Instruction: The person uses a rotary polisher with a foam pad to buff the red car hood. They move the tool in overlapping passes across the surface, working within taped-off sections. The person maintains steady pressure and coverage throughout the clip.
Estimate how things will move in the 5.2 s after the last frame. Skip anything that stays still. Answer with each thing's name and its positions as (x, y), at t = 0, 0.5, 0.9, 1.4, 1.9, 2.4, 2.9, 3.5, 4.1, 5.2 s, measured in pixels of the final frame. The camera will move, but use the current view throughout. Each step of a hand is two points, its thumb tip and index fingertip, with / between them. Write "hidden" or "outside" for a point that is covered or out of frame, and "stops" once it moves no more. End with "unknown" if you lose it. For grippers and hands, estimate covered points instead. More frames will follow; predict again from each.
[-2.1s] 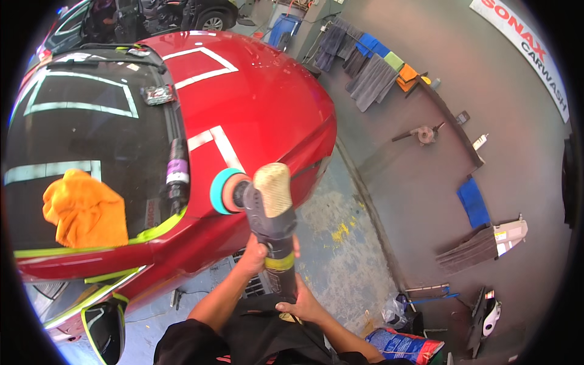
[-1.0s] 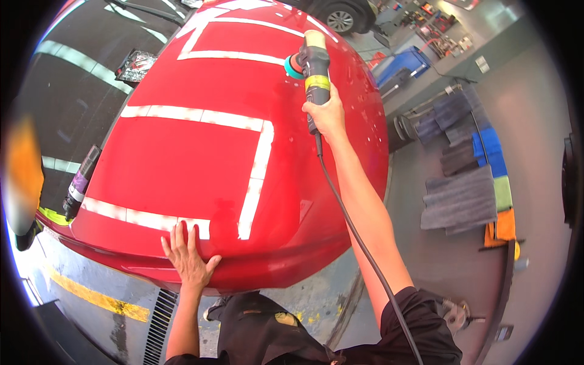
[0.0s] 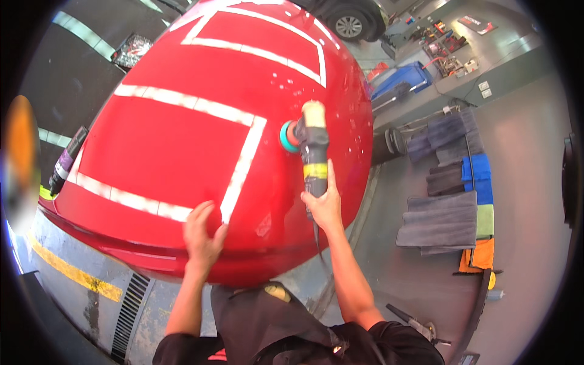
gray rotary polisher with teal foam pad: (315, 151) (323, 196) (339, 214) (292, 199) (316, 198) (298, 198) (349, 214) (343, 220) (275, 125) (280, 72)
left hand: (224, 224)/(211, 205) (307, 201)/(321, 203) (324, 215)/(323, 211) (339, 338)/(345, 314) (333, 227)/(317, 211) (315, 229)/(301, 218) (353, 240)/(338, 225) (347, 246)/(334, 232) (284, 147)/(275, 147) (284, 82)/(283, 88)
right hand: (307, 195)/(332, 161) (297, 242)/(329, 215) (309, 256)/(345, 231) (283, 250)/(307, 213) (310, 250)/(333, 217) (293, 256)/(315, 215) (322, 256)/(350, 234) (322, 264)/(342, 237) (274, 181)/(294, 139) (276, 119)/(290, 86)

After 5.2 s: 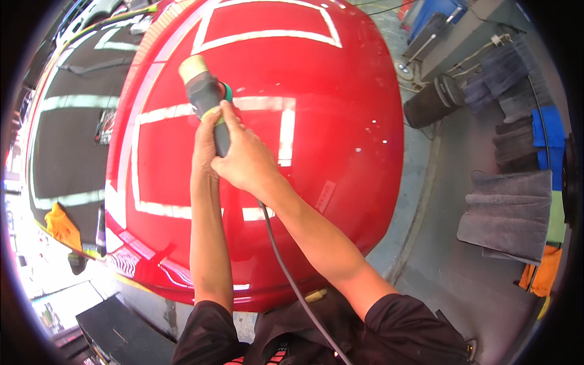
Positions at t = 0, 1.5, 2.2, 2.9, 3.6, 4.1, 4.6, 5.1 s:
gray rotary polisher with teal foam pad: (206, 97) (247, 144) (380, 187) (371, 224) (392, 175) (413, 155) (389, 211) (411, 95)
left hand: (219, 105)/(227, 108) (265, 173)/(266, 167) (383, 219)/(371, 198) (375, 257)/(363, 233) (413, 205)/(392, 189) (436, 174)/(412, 166) (423, 201)/(394, 199) (438, 98)/(413, 99)
right hand: (221, 163)/(231, 104) (255, 218)/(278, 161) (343, 241)/(389, 212) (336, 277)/(380, 247) (389, 236)/(404, 193) (422, 206)/(422, 165) (423, 217)/(404, 191) (438, 127)/(418, 98)

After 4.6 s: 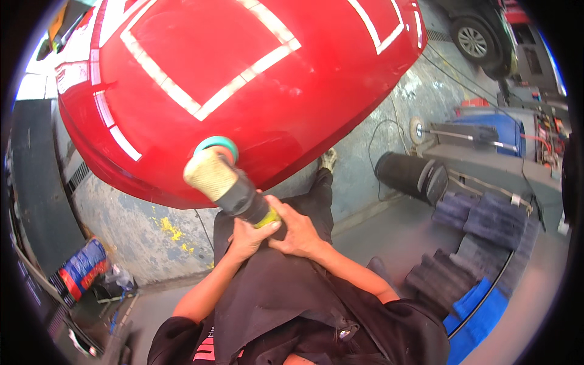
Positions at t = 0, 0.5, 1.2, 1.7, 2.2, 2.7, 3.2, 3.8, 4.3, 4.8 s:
gray rotary polisher with teal foam pad: (237, 195) (384, 128) (365, 141) (299, 196) (368, 146) (228, 214) (374, 125) (358, 142) (279, 213) (375, 146)
left hand: (278, 224)/(258, 192) (408, 158)/(381, 132) (393, 170)/(368, 146) (342, 206)/(314, 183) (396, 172)/(370, 150) (271, 227)/(253, 200) (400, 157)/(379, 137) (387, 170)/(363, 151) (317, 221)/(297, 204) (403, 169)/(380, 149)
right hand: (269, 239)/(268, 193) (379, 184)/(390, 140) (367, 194)/(373, 149) (336, 222)/(323, 182) (371, 195)/(380, 149) (277, 240)/(257, 199) (380, 178)/(389, 135) (367, 196)/(375, 149) (315, 234)/(302, 199) (381, 189)/(388, 148)

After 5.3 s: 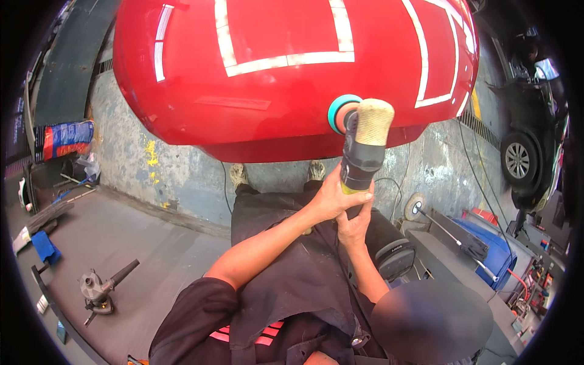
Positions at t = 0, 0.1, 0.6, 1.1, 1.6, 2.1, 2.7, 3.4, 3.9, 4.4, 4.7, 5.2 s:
gray rotary polisher with teal foam pad: (363, 155) (343, 153) (205, 152) (259, 171) (389, 154) (291, 173) (231, 174) (387, 161) (257, 161) (193, 92) (195, 134) (363, 124)
left hand: (372, 195)/(363, 167) (351, 194)/(344, 165) (219, 181)/(225, 159) (283, 204)/(280, 177) (398, 194)/(384, 164) (308, 208)/(304, 187) (257, 201)/(253, 175) (400, 197)/(387, 168) (286, 185)/(281, 163) (204, 112)/(209, 102) (216, 150)/(221, 140) (366, 165)/(348, 138)
right hand: (331, 207)/(371, 176) (314, 205)/(355, 173) (219, 201)/(229, 158) (269, 221)/(286, 178) (362, 203)/(395, 174) (286, 223)/(311, 185) (254, 221)/(260, 177) (367, 208)/(396, 175) (284, 209)/(287, 163) (207, 151)/(221, 98) (229, 187)/(233, 133) (329, 188)/(370, 161)

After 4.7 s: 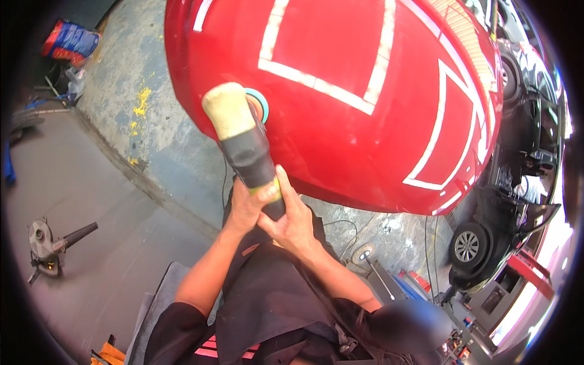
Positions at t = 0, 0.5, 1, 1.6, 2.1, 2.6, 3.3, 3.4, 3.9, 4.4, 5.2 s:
gray rotary polisher with teal foam pad: (246, 150) (387, 206) (274, 178) (363, 191) (358, 201) (298, 187) (370, 226) (316, 207) (385, 234) (262, 195) (357, 235)
left hand: (275, 187)/(274, 172) (382, 243)/(370, 212) (296, 216)/(290, 198) (362, 232)/(352, 201) (358, 242)/(350, 213) (315, 233)/(310, 213) (364, 259)/(360, 225) (321, 253)/(320, 222) (373, 265)/(371, 234) (284, 243)/(284, 206) (355, 268)/(355, 238)
right hand: (259, 217)/(285, 168) (338, 243)/(373, 231) (270, 238)/(303, 197) (311, 232)/(356, 213) (316, 245)/(355, 223) (278, 241)/(318, 209) (324, 255)/(355, 241) (285, 250)/(325, 228) (336, 256)/(363, 246) (258, 248)/(288, 216) (320, 259)/(347, 245)

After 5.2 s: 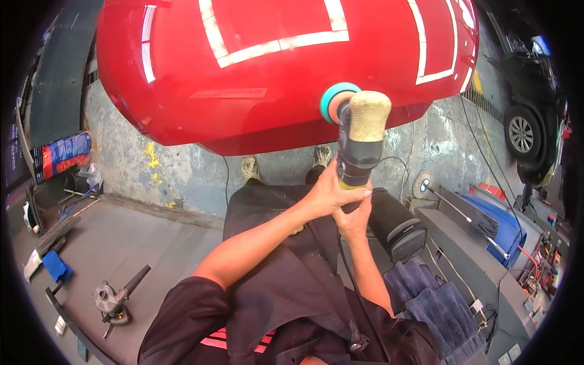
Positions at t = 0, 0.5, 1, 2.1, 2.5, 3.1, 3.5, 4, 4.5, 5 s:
gray rotary polisher with teal foam pad: (360, 152) (212, 163) (353, 128) (267, 110) (204, 121) (313, 93) (219, 102) (262, 101) (235, 115) (295, 119)
left hand: (371, 192)/(360, 157) (234, 200)/(235, 169) (352, 173)/(343, 139) (251, 156)/(255, 124) (216, 157)/(223, 140) (315, 138)/(308, 108) (227, 141)/(231, 124) (274, 143)/(275, 122) (235, 158)/(238, 132) (293, 161)/(289, 128)
right hand: (330, 199)/(359, 170) (231, 211)/(240, 172) (307, 183)/(348, 155) (226, 174)/(271, 141) (202, 182)/(230, 133) (268, 159)/(314, 126) (205, 169)/(238, 120) (242, 170)/(281, 126) (209, 178)/(247, 138) (253, 182)/(304, 148)

